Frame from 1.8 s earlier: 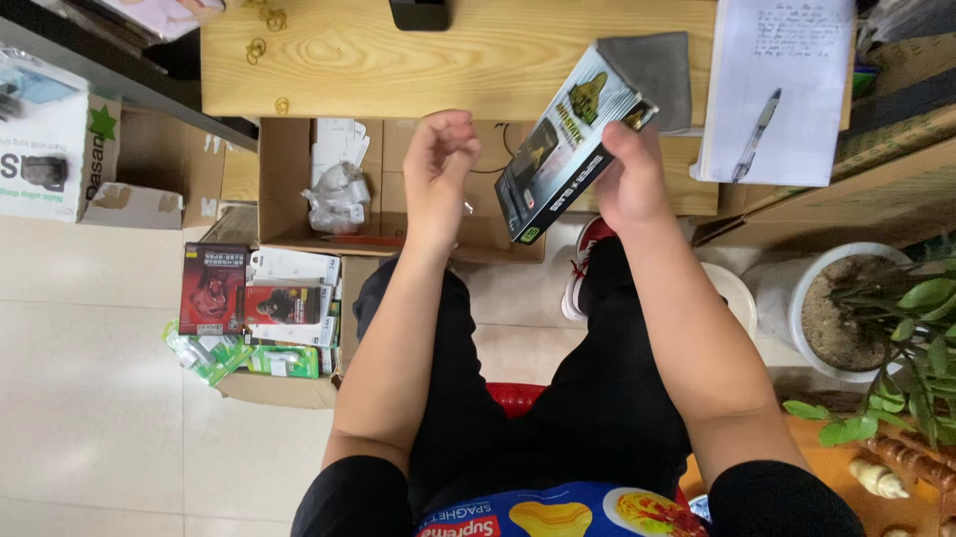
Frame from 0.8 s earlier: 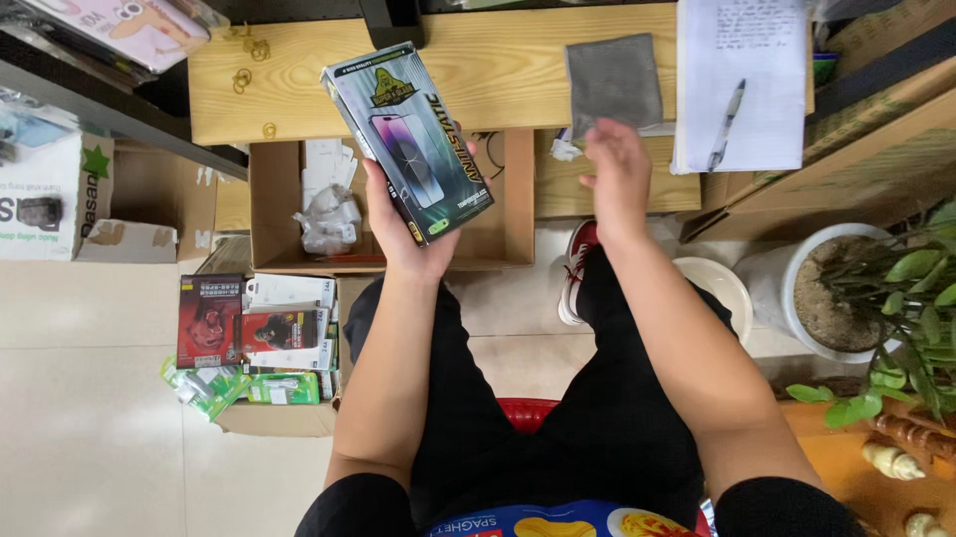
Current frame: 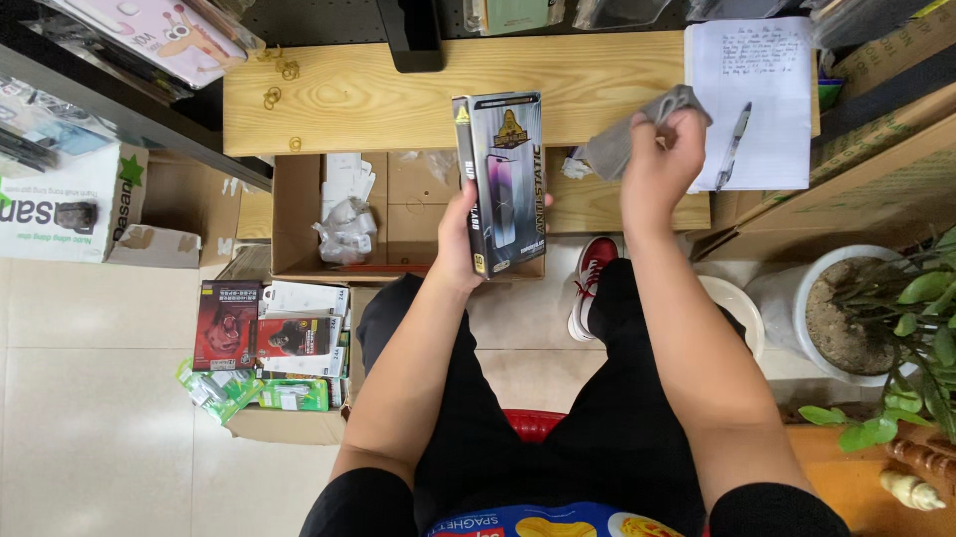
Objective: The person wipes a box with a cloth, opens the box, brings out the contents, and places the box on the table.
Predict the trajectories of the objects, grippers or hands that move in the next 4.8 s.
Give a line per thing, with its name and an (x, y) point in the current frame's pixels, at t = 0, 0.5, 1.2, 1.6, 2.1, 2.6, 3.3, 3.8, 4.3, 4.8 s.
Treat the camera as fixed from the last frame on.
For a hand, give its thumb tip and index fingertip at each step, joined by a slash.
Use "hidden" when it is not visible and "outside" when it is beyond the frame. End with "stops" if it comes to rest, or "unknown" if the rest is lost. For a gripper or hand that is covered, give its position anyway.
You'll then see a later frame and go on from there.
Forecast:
screen protector box: (503, 183) (547, 192) (463, 145) (560, 215) (494, 168) (507, 175) (565, 216) (509, 176) (550, 207) (526, 200)
gray cloth: (633, 134) (574, 128) (553, 193) (585, 148) (520, 209) (524, 199) (626, 162) (528, 198) (620, 141) (580, 145)
left hand: (472, 172)/(516, 165) (539, 179)/(572, 188) (439, 132)/(469, 127) (559, 202)/(580, 168) (446, 144)/(513, 143) (466, 158)/(526, 156) (533, 194)/(572, 187) (470, 147)/(526, 160) (513, 195)/(548, 191) (499, 164)/(521, 164)
right hand: (643, 118)/(652, 132) (543, 175)/(562, 100) (591, 193)/(557, 155) (566, 202)/(587, 118) (474, 281)/(453, 230) (491, 266)/(477, 206) (652, 131)/(618, 99) (481, 268)/(470, 207) (644, 141)/(623, 95) (600, 203)/(567, 134)

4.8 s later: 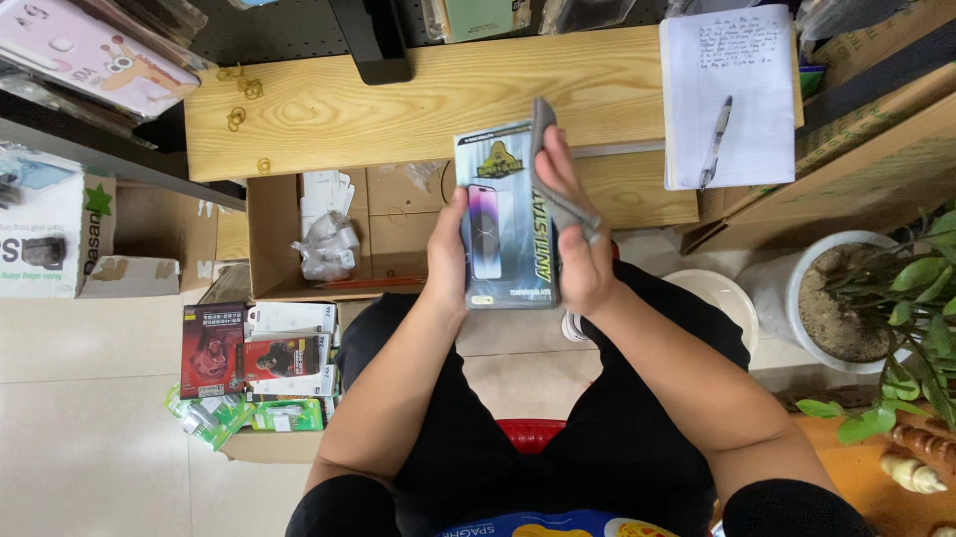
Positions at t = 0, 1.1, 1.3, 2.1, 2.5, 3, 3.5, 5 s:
screen protector box: (505, 218) (526, 230) (501, 221) (423, 172) (534, 233) (427, 180) (389, 169) (397, 189)
gray cloth: (548, 176) (579, 175) (547, 201) (537, 243) (577, 147) (508, 237) (509, 249) (498, 280)
left hand: (473, 184)/(497, 179) (479, 209)/(509, 193) (460, 201)/(476, 167) (366, 162)/(408, 149) (490, 213)/(516, 193) (382, 164)/(411, 144) (322, 176)/(386, 122) (337, 163)/(407, 145)
right hand: (577, 227)/(538, 155) (590, 229)/(576, 150) (550, 250)/(538, 167) (550, 201)/(541, 173) (593, 200)/(596, 114) (502, 256)/(491, 195) (528, 240)/(495, 199) (523, 264)/(463, 237)

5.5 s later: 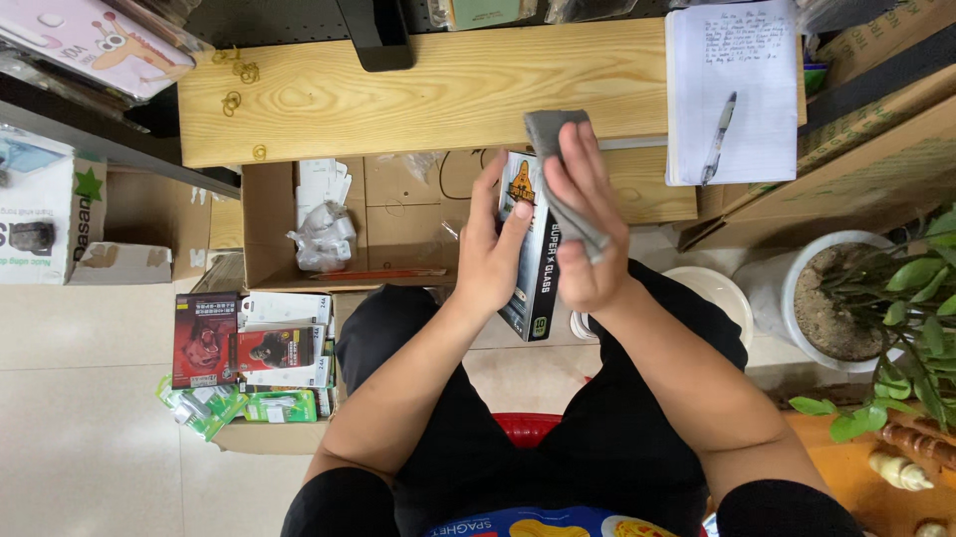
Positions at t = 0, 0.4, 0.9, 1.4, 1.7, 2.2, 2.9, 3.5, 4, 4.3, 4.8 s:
screen protector box: (530, 246) (495, 227) (419, 179) (519, 235) (488, 216) (431, 180) (504, 235) (528, 220) (532, 229) (549, 241) (497, 195)
gray cloth: (562, 179) (516, 197) (467, 284) (553, 178) (505, 218) (462, 283) (528, 207) (572, 161) (576, 175) (571, 179) (503, 232)
left hand: (521, 199)/(501, 145) (468, 174)/(444, 128) (384, 146)/(377, 120) (521, 182)/(478, 125) (470, 166)/(438, 119) (388, 144)/(379, 118) (489, 178)/(466, 124) (525, 202)/(526, 175) (529, 208)/(539, 164) (537, 224)/(564, 181) (449, 187)/(520, 182)
right hand: (577, 249)/(552, 156) (504, 274)/(479, 202) (488, 351)/(441, 306) (572, 240)/(534, 156) (493, 287)/(465, 219) (462, 368)/(420, 308) (534, 263)/(504, 192) (595, 202)/(570, 135) (555, 249)/(532, 163) (537, 230)/(570, 137) (458, 313)/(430, 250)

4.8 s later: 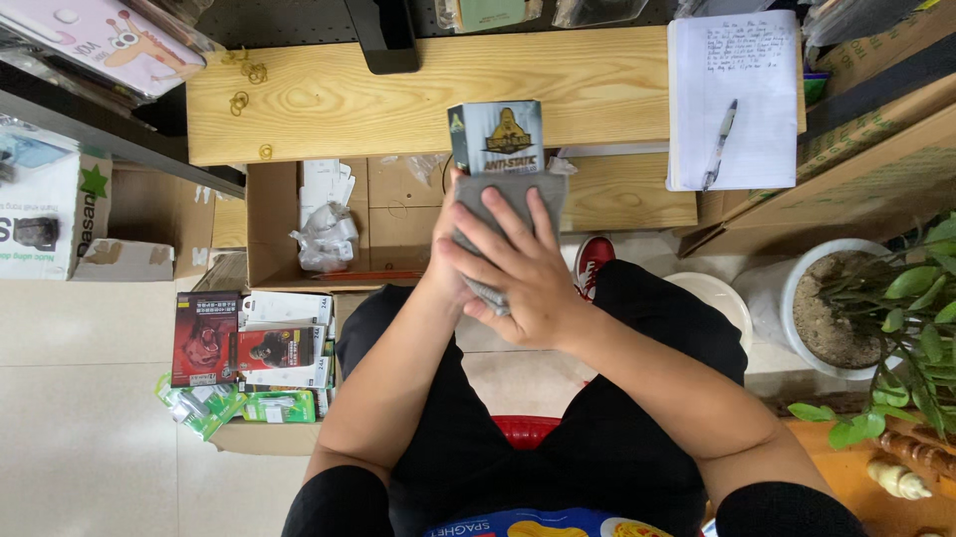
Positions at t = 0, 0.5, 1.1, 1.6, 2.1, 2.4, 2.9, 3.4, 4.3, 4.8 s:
screen protector box: (502, 194) (448, 170) (528, 224) (489, 190) (444, 169) (431, 165) (464, 173) (490, 188) (499, 194) (499, 194)
gray cloth: (506, 231) (546, 209) (550, 163) (507, 202) (480, 237) (477, 237) (488, 218) (506, 204) (515, 197) (515, 199)
left hand: (454, 186)/(524, 182) (407, 141)/(455, 133) (513, 197)/(534, 162) (470, 174)/(477, 136) (391, 149)/(457, 137) (378, 148)/(439, 131) (426, 153)/(482, 146) (473, 172)/(478, 138) (481, 176)/(485, 136) (484, 177)/(493, 144)
right hand: (461, 311)/(434, 248) (593, 195)/(562, 163) (516, 221)/(522, 148) (479, 273)/(469, 201) (462, 307)/(434, 248) (459, 304)/(431, 250) (471, 271)/(455, 213) (487, 256)/(478, 193) (502, 242)/(493, 180) (501, 243)/(492, 180)

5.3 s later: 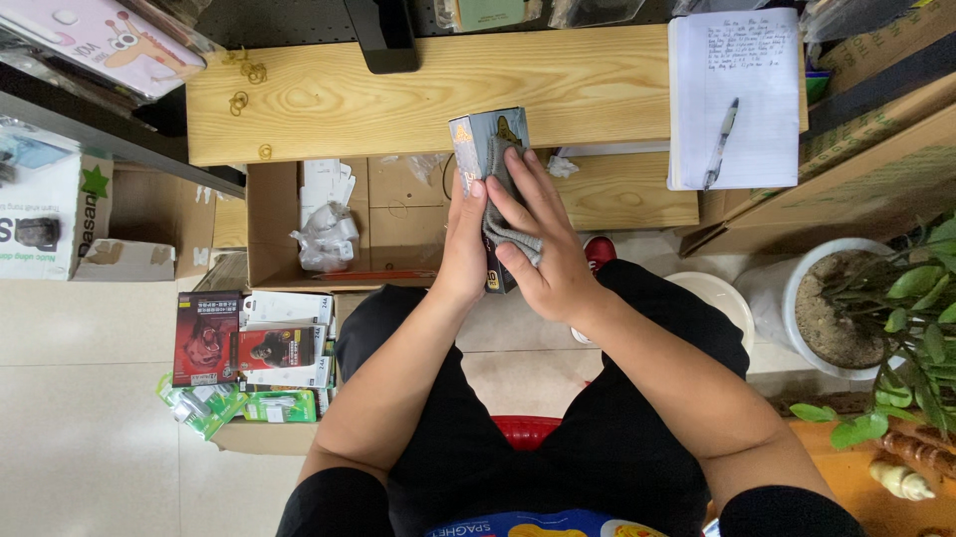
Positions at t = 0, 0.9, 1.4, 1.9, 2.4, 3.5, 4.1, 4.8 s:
screen protector box: (496, 197) (495, 198) (495, 198) (494, 198) (495, 198) (492, 198) (495, 199) (537, 231)
gray cloth: (512, 200) (511, 201) (510, 201) (510, 201) hidden (505, 206) (510, 200) (550, 173)
left hand: (482, 178)/(493, 146) (483, 178)/(493, 148) (481, 179)/(494, 154) (484, 177)/(496, 155) (482, 177)/(495, 155) (477, 175)/(487, 143) (481, 172)/(494, 134) (526, 205)/(551, 184)

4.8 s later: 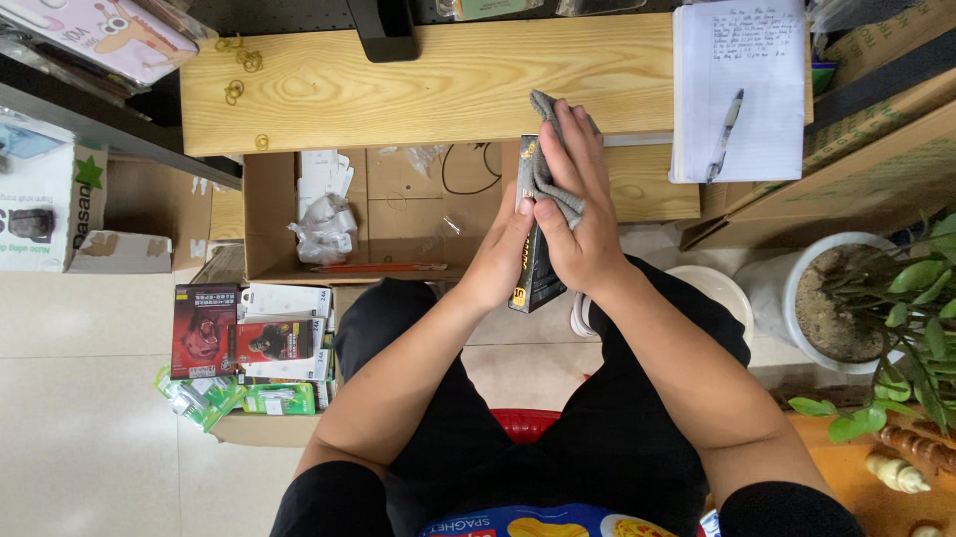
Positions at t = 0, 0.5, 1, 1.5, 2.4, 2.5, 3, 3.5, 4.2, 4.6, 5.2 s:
screen protector box: (538, 224) (538, 223) (538, 224) (535, 224) (489, 192) (475, 183) (401, 156) (540, 228) (456, 172) (399, 158) (441, 188)
gray cloth: (551, 164) (551, 165) (550, 166) (545, 166) (505, 201) (494, 213) (487, 254) (563, 174) (491, 220) (470, 242) (521, 225)
left hand: (527, 197)/(552, 176) (530, 195)/(551, 171) (534, 194)/(551, 171) (526, 192)/(549, 173) (472, 168)/(484, 134) (452, 158)/(488, 143) (344, 133)/(389, 120) (529, 207)/(548, 169) (418, 156)/(469, 142) (330, 153)/(369, 125) (427, 205)/(447, 166)
right hand: (536, 198)/(542, 124) (538, 196)/(544, 122) (538, 197)/(543, 126) (536, 200)/(544, 128) (488, 248)/(479, 183) (479, 262)/(465, 197) (514, 253)/(456, 224) (569, 212)/(555, 124) (478, 284)/(451, 216) (479, 301)/(435, 248) (554, 204)/(525, 163)

